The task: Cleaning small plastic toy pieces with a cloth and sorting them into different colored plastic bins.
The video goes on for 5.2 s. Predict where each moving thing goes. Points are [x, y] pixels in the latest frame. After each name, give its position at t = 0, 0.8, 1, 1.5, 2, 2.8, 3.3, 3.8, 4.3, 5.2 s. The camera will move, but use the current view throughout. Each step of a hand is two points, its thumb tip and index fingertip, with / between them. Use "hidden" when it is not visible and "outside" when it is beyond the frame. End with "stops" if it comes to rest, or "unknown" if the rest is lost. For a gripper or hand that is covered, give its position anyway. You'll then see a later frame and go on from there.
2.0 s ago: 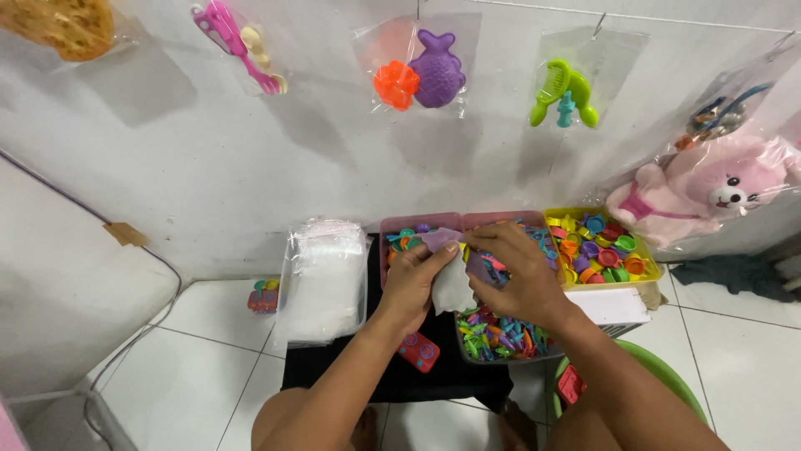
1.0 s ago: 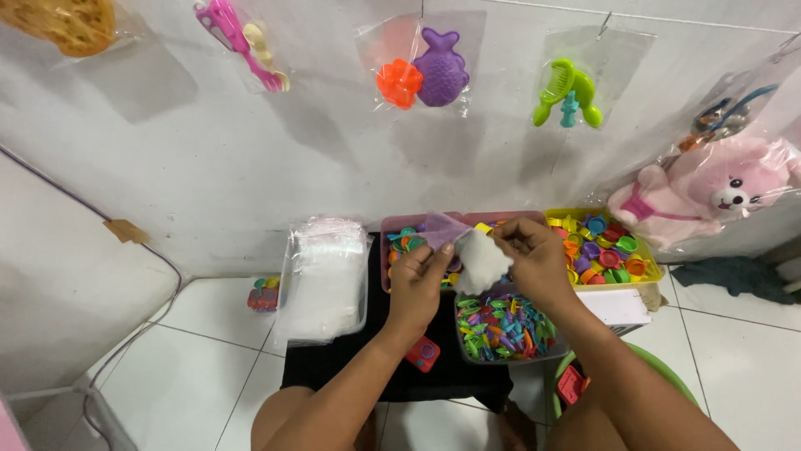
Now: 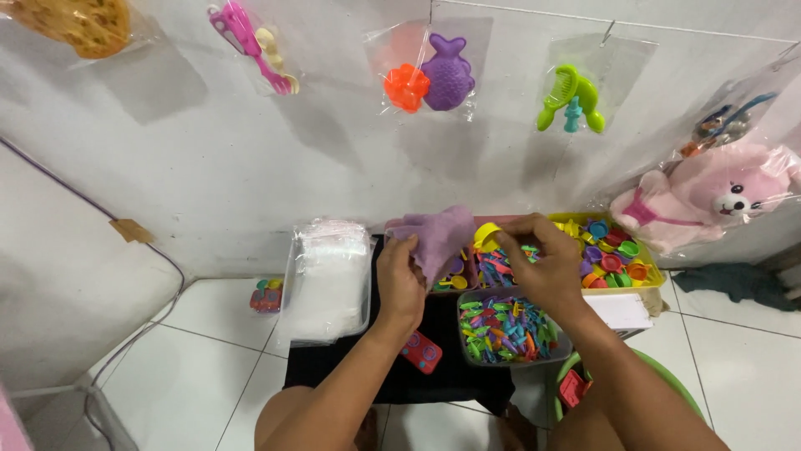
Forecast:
purple and grey cleaning cloth: [438, 238] [464, 269] [459, 266] [463, 267] [462, 294] [471, 269] [459, 274] [461, 293] [457, 289] [455, 268]
small yellow toy pot: [487, 236] [477, 242] [472, 247] [478, 241] [468, 266] [484, 247] [464, 250] [464, 262] [473, 262] [479, 253]
left hand: [417, 226]/[413, 246] [435, 237]/[441, 269] [417, 240]/[446, 256] [470, 257]/[464, 241] [454, 253]/[457, 263] [461, 259]/[467, 246] [460, 256]/[450, 242] [463, 257]/[465, 257] [466, 260]/[463, 255] [447, 244]/[455, 246]
right hand: [499, 235]/[504, 232] [486, 242]/[490, 243] [482, 245]/[486, 248] [481, 254]/[484, 257] [470, 259]/[470, 257] [490, 244]/[499, 249] [465, 256]/[475, 254] [468, 275]/[458, 250] [470, 273]/[468, 252] [480, 262]/[475, 248]

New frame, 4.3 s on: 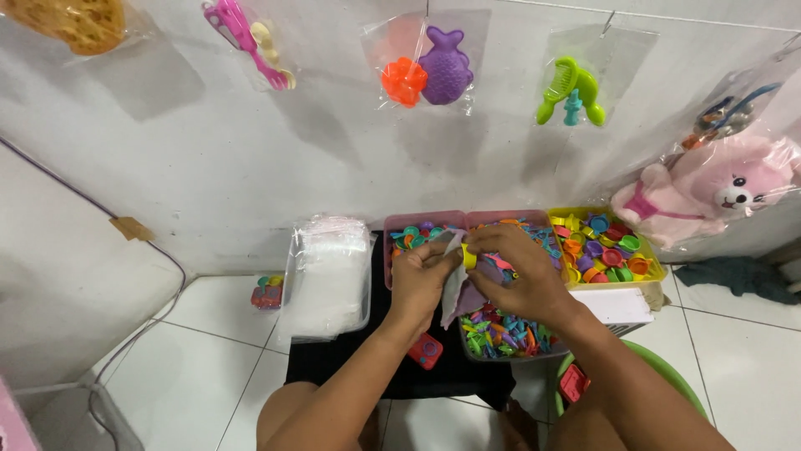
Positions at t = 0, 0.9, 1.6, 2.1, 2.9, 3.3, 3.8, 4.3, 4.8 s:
purple and grey cleaning cloth: [456, 283] [454, 263] [468, 251] [457, 242] [365, 222] [358, 230] [362, 229] [361, 234] [361, 237]
small yellow toy pot: [468, 256] [474, 247] [487, 246] [470, 242] [422, 309] [421, 317] [425, 326] stops
left hand: [465, 255]/[462, 249] [445, 238]/[453, 240] [470, 268]/[473, 237] [461, 252]/[457, 247] [327, 229]/[332, 215] [323, 233]/[328, 219] [319, 224]/[330, 209] [323, 224]/[332, 213] [328, 223]/[337, 216]
right hand: [468, 267]/[466, 246] [478, 256]/[472, 242] [492, 248]/[494, 239] [463, 256]/[477, 230] [425, 322]/[433, 308] [415, 311]/[421, 298] [446, 253]/[445, 246] [448, 258]/[448, 256] [454, 261]/[459, 257]

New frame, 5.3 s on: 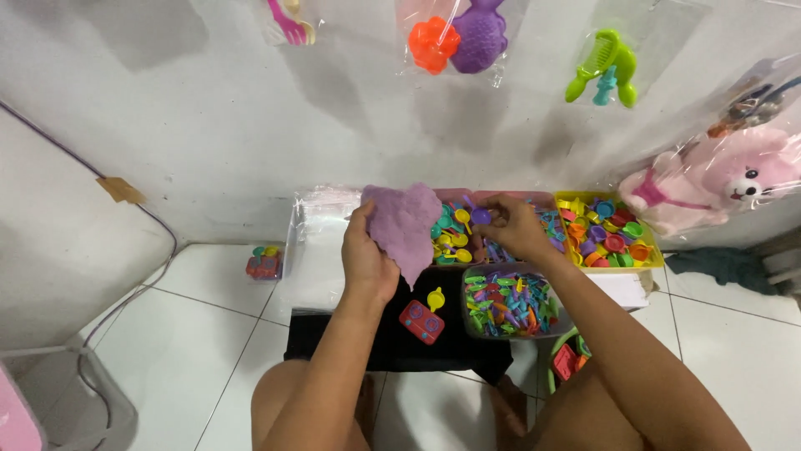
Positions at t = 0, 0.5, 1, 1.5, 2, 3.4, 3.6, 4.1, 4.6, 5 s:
purple and grey cleaning cloth: [403, 225] [441, 249] [467, 281] [466, 286] [471, 288] [474, 308] [473, 304] [484, 305] [483, 279] [461, 272]
small purple toy frying pan: [479, 214] [490, 254] [504, 252] [507, 257] [512, 254] [511, 265] [518, 258] [508, 260] [501, 258] [492, 262]
left hand: [368, 199]/[380, 198] [421, 237]/[430, 234] [462, 284]/[462, 278] [445, 291]/[429, 285] [443, 261]/[432, 275] [483, 280]/[474, 284] [475, 277]/[468, 283] [477, 271]/[474, 279] [461, 257]/[484, 266] [425, 252]/[453, 250]
right hand: [476, 230]/[484, 203] [498, 269]/[493, 238] [508, 269]/[499, 234] [511, 274]/[500, 238] [512, 270]/[501, 237] [511, 285]/[507, 247] [518, 278]/[518, 239] [505, 284]/[504, 237] [489, 271]/[496, 234] [483, 274]/[491, 241]

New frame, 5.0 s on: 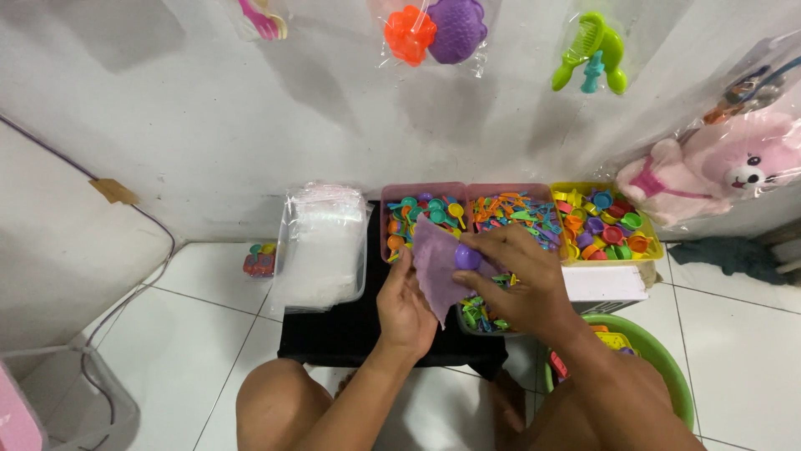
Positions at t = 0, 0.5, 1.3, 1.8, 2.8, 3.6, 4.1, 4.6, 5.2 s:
purple and grey cleaning cloth: [438, 268] [459, 271] [444, 275] [473, 251] [473, 282] [452, 246] [450, 256] stops
small purple toy frying pan: [467, 258] [476, 248] [453, 254] [459, 247] [454, 252] [440, 250] hidden hidden hidden
left hand: [402, 248]/[430, 246] [430, 254]/[466, 265] [448, 255]/[438, 241] [463, 266]/[455, 234] [463, 270]/[453, 238] [455, 276]/[436, 232] [443, 265]/[445, 246] [448, 263]/[451, 247] [430, 258]/[439, 254]
right hand: [458, 270]/[464, 237] [462, 256]/[477, 228] [463, 259]/[469, 256] [459, 251]/[462, 267] [477, 252]/[470, 285] [456, 273]/[449, 257] [450, 263]/[453, 251] [455, 255]/[457, 246] [467, 253]/[471, 246]

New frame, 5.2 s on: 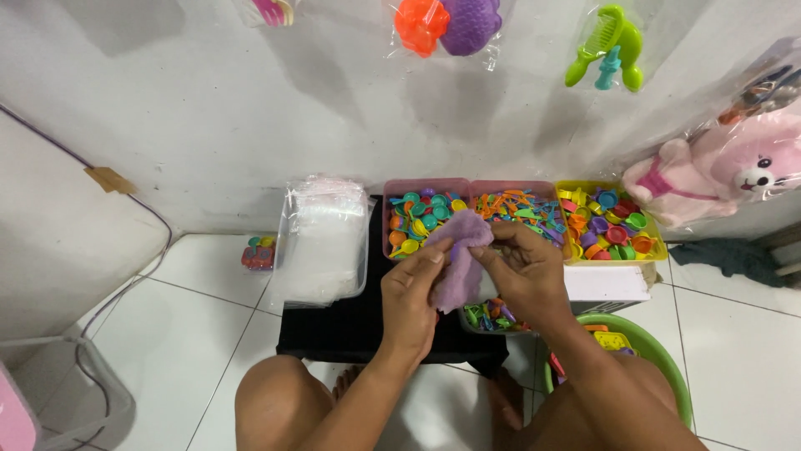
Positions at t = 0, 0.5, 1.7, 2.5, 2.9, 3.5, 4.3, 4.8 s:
purple and grey cleaning cloth: [461, 258] [453, 253] [452, 257] [458, 235] [462, 261] [453, 266] [533, 229] [441, 271]
small purple toy frying pan: hidden hidden [441, 250] [450, 255] [456, 257] hidden hidden hidden
left hand: [437, 255]/[446, 251] [439, 262]/[440, 239] [432, 255]/[432, 234] [455, 259]/[465, 246] [456, 265]/[455, 251] [448, 264]/[449, 258] [429, 303]/[429, 289] [440, 278]/[437, 264]
right hand: [475, 251]/[479, 243] [454, 261]/[461, 249] [455, 262]/[460, 253] [458, 255]/[467, 246] [474, 251]/[482, 245] [461, 266]/[460, 264] [546, 199]/[535, 199] [470, 244]/[461, 239]

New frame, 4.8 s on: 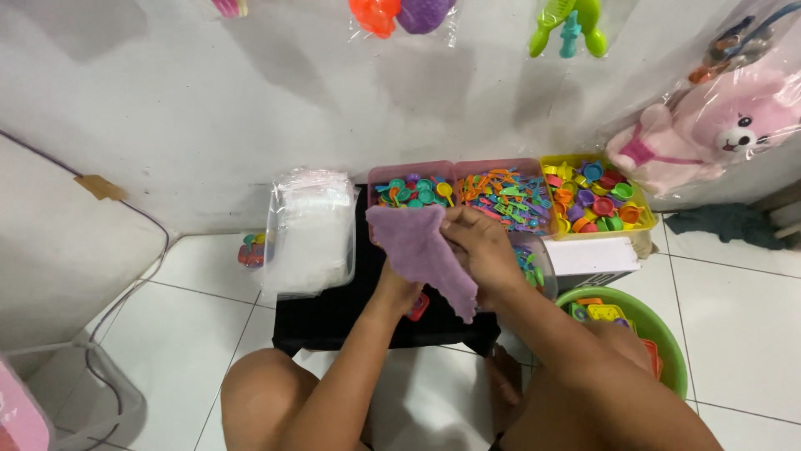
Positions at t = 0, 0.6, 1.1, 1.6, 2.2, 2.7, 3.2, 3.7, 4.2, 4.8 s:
purple and grey cleaning cloth: [422, 253] [378, 195] [367, 189] [364, 205] [428, 231] [432, 239] [420, 226] [414, 225] [425, 240] [425, 232]
orange toy utensil set: hidden hidden hidden hidden [459, 224] [457, 218] [456, 214] [454, 217] [448, 215] [445, 206]
left hand: [424, 262]/[421, 248] [388, 207]/[389, 198] [386, 195]/[385, 188] [379, 202]/[376, 197] [444, 222]/[435, 223] [433, 229]/[427, 224] [415, 224]/[417, 213] [424, 222]/[420, 208] [433, 226]/[427, 218] [384, 222]/[384, 238]
right hand: [444, 224]/[436, 219] [512, 176]/[512, 169] [498, 186]/[501, 182] [515, 164]/[514, 163] [481, 201]/[480, 212] [452, 211]/[458, 196] [464, 208]/[469, 189] [465, 212]/[482, 210] [456, 213]/[470, 212] [467, 200]/[482, 200]

